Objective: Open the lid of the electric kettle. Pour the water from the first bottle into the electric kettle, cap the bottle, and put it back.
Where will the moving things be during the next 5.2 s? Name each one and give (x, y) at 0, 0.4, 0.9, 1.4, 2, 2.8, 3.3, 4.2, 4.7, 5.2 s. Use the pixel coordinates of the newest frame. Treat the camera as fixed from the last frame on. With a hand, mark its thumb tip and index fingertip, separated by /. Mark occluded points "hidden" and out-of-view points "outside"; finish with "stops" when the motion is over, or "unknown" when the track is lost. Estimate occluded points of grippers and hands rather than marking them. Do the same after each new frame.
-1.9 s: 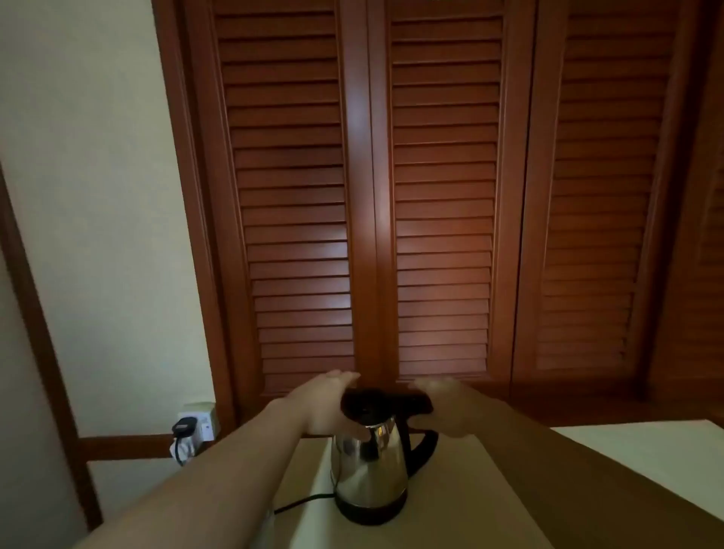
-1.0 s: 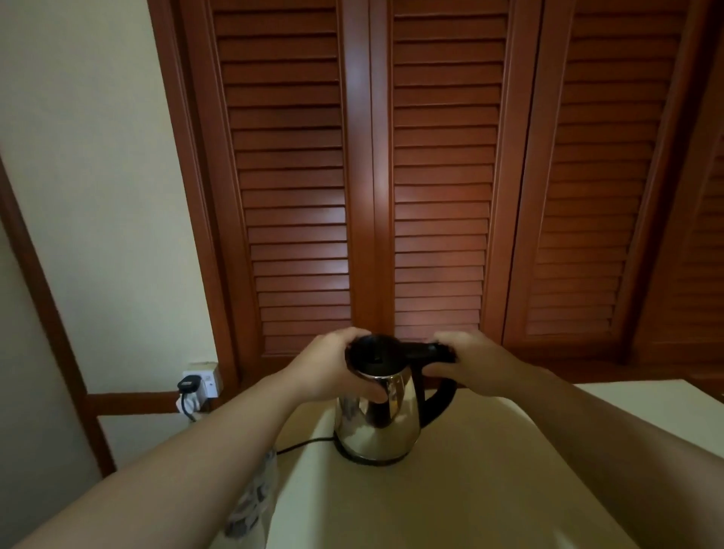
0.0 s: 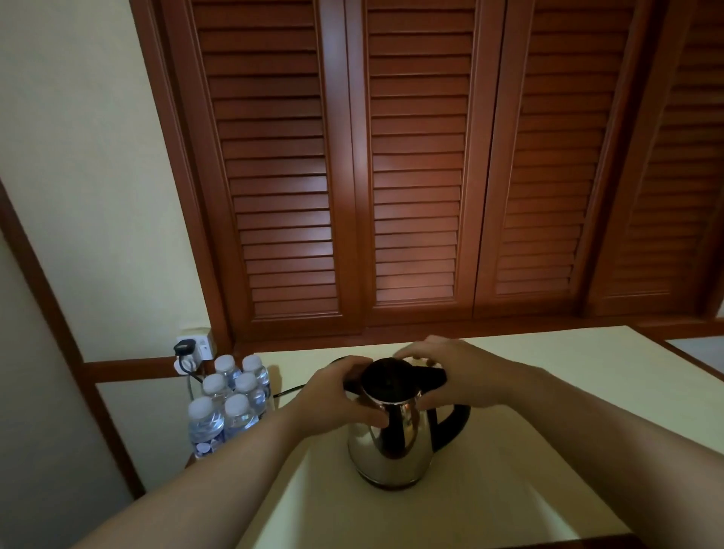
steel electric kettle with hinged lid: (391, 430) (396, 426) (414, 409) stops
small water bottle with blue label: (206, 430) (206, 430) (206, 430) (206, 430) (206, 430) (200, 465) (310, 458) (353, 444) (353, 445) (352, 434)
white bottle cap: (200, 408) (200, 408) (200, 408) (200, 408) (200, 408) (189, 433) (305, 427) (350, 409) (378, 409) hidden
left hand: (387, 421)/(379, 362) (390, 416)/(381, 368) (405, 403)/(389, 356) (354, 499)/(345, 451) (248, 530)/(235, 505) (215, 495)/(200, 469) (318, 500)/(305, 479) (367, 477)/(352, 447) (367, 476)/(353, 445) (368, 457)/(349, 429)
right hand: (414, 403)/(392, 356) (415, 395)/(394, 351) (471, 407)/(475, 337) (390, 465)/(391, 451) (308, 499)/(309, 454) (317, 494)/(316, 456) (309, 410)/(324, 425) (353, 420)/(338, 399) (374, 418)/(373, 400) (403, 489)/(402, 470)

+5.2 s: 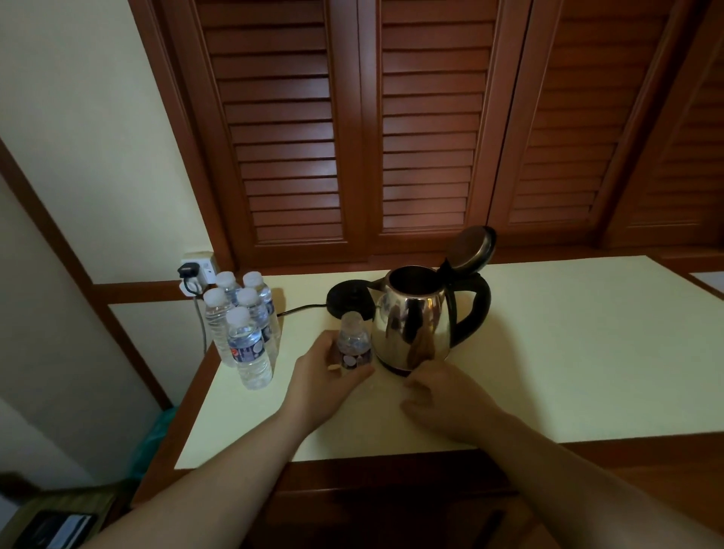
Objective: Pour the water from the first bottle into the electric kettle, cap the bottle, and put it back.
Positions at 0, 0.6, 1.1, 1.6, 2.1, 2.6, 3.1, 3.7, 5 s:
small water bottle with blue label: (354, 348) (358, 265) (365, 257) (360, 250) (365, 248) (374, 252) (384, 240) (377, 243) (375, 365)
left hand: (370, 368)/(351, 343) (372, 283)/(363, 251) (367, 280)/(371, 238) (360, 274)/(371, 233) (361, 269)/(380, 227) (367, 270)/(391, 230) (374, 254)/(402, 218) (377, 261)/(391, 217) (380, 382)/(384, 346)
right hand: (403, 398)/(402, 381) (437, 391)/(453, 347) (439, 391)/(453, 350) (441, 390)/(453, 349) (442, 390)/(453, 349) (441, 390)/(453, 350) (441, 389)/(453, 350) (442, 390)/(453, 351) (409, 362)/(409, 351)

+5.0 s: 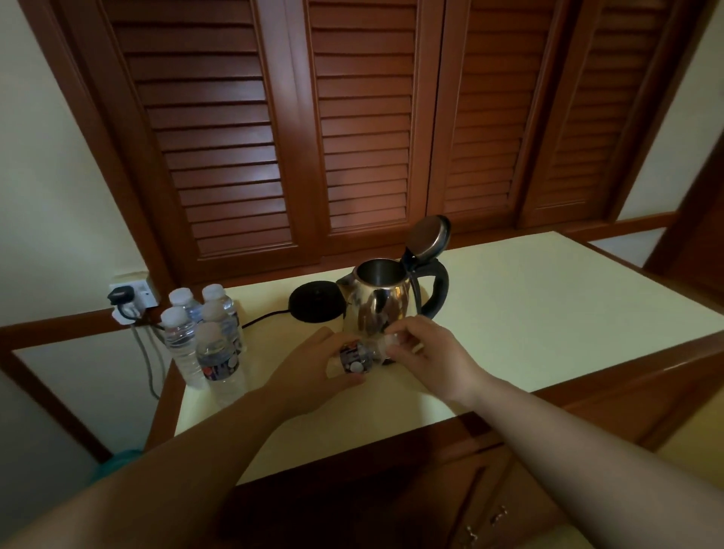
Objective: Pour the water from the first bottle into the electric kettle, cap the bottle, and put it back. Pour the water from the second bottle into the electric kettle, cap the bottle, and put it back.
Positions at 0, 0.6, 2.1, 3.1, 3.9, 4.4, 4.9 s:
small water bottle with blue label: (355, 358) (420, 342) (480, 258) (468, 248) stops
small water bottle with blue and red label: (219, 363) (219, 363) (219, 363) (219, 363) (219, 363) (223, 359) (340, 359)
white bottle cap: (388, 343) (464, 327) (485, 233) (474, 224) stops
white bottle cap: (208, 332) (208, 332) (208, 332) (208, 332) (208, 332) (213, 332) (341, 332)
left hand: (363, 373)/(361, 338) (435, 356)/(424, 319) (493, 262)/(475, 251) (462, 358)/(453, 347) (272, 423)/(263, 408) (251, 367)/(220, 356) (365, 387)/(343, 361)
right hand: (390, 348)/(387, 338) (456, 323)/(460, 331) (513, 301)/(511, 278) (492, 327)/(479, 308) (374, 412)/(366, 376) (376, 414)/(368, 376) (351, 355)/(360, 326)

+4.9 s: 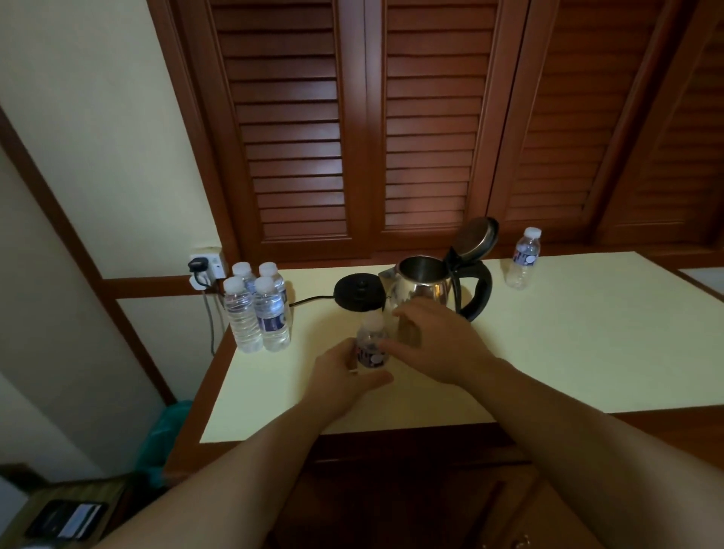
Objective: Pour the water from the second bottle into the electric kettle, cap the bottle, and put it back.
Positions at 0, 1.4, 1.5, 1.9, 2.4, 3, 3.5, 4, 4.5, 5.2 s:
small water bottle with blue and red label: (372, 348) (381, 353) (380, 349) (376, 343) (366, 256) (370, 252) (369, 245) (372, 246) (385, 242) (395, 240)
white bottle cap: (373, 320) (409, 311) (431, 346) hidden hidden hidden hidden hidden hidden hidden
left hand: (390, 376)/(374, 349) (396, 383)/(383, 351) (395, 382)/(379, 348) (392, 364)/(375, 337) (382, 272)/(370, 247) (374, 271)/(379, 232) (368, 263)/(382, 222) (372, 262)/(390, 225) (383, 253)/(403, 219) (393, 250)/(419, 221)
right hand: (379, 341)/(393, 318) (414, 323)/(406, 317) (430, 355)/(426, 353) (426, 378)/(437, 370) (443, 391)/(456, 340) stops

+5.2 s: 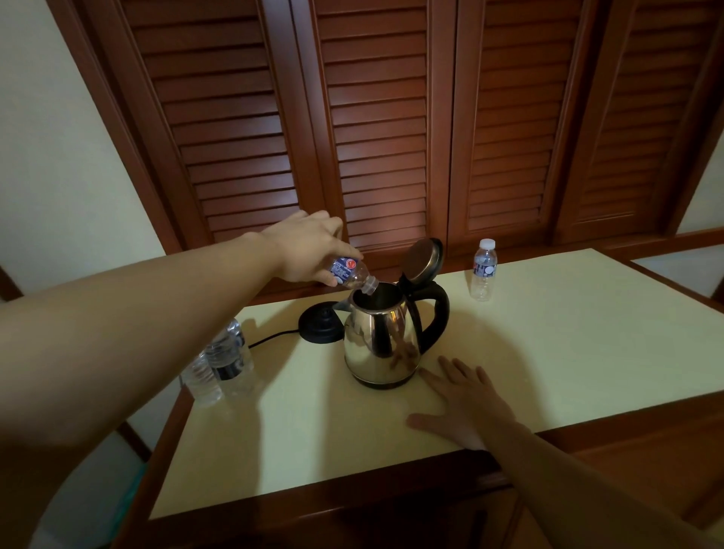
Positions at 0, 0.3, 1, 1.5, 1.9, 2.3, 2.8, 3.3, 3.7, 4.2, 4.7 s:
small water bottle with blue and red label: (346, 269) (344, 271) (292, 372) (330, 386) (368, 375) (440, 362) (512, 343) (513, 316) (481, 293) (470, 274) (464, 273)
white bottle cap: hidden hidden hidden (362, 373) (401, 362) (478, 349) (545, 329) (540, 302) (482, 268) (471, 249) (467, 248)
left hand: (341, 282)/(365, 249) (341, 283)/(358, 247) (302, 389)/(296, 350) (337, 405)/(336, 366) (373, 394)/(373, 360) (453, 379)/(443, 339) (527, 357)/(513, 325) (529, 330)/(514, 308) (492, 295)/(470, 289) (480, 279)/(460, 269) (484, 305)/(451, 288)
right hand: (410, 416)/(421, 363) (409, 416)/(420, 363) (388, 413)/(398, 413) (364, 368)/(360, 362) (404, 367)/(395, 348) (475, 350)/(469, 345) (535, 333)/(534, 335) (540, 305)/(562, 325) (523, 332)/(519, 306) stops

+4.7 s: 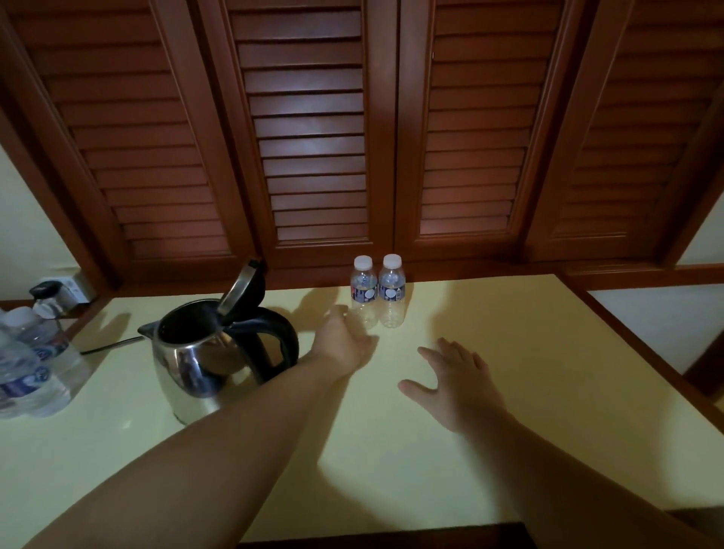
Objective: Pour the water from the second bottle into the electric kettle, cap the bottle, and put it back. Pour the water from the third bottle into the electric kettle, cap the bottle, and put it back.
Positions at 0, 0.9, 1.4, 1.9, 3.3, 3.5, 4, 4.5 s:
small clear ribbed water bottle: outside outside outside (3, 374) (73, 422) (72, 430) (89, 409) (116, 313)
white bottle cap: outside outside outside outside (6, 392) (83, 406) hidden hidden
left hand: (375, 336)/(348, 308) (112, 498)/(136, 465) outside outside (42, 485)/(53, 443) (39, 487)/(60, 433) (70, 442)/(68, 408) (101, 340)/(94, 309)
right hand: (402, 381)/(421, 346) (134, 497)/(168, 450) (55, 501)/(113, 433) (50, 506)/(110, 435) outside (72, 414)/(74, 403) (139, 473)/(178, 451) (212, 468)/(277, 401)

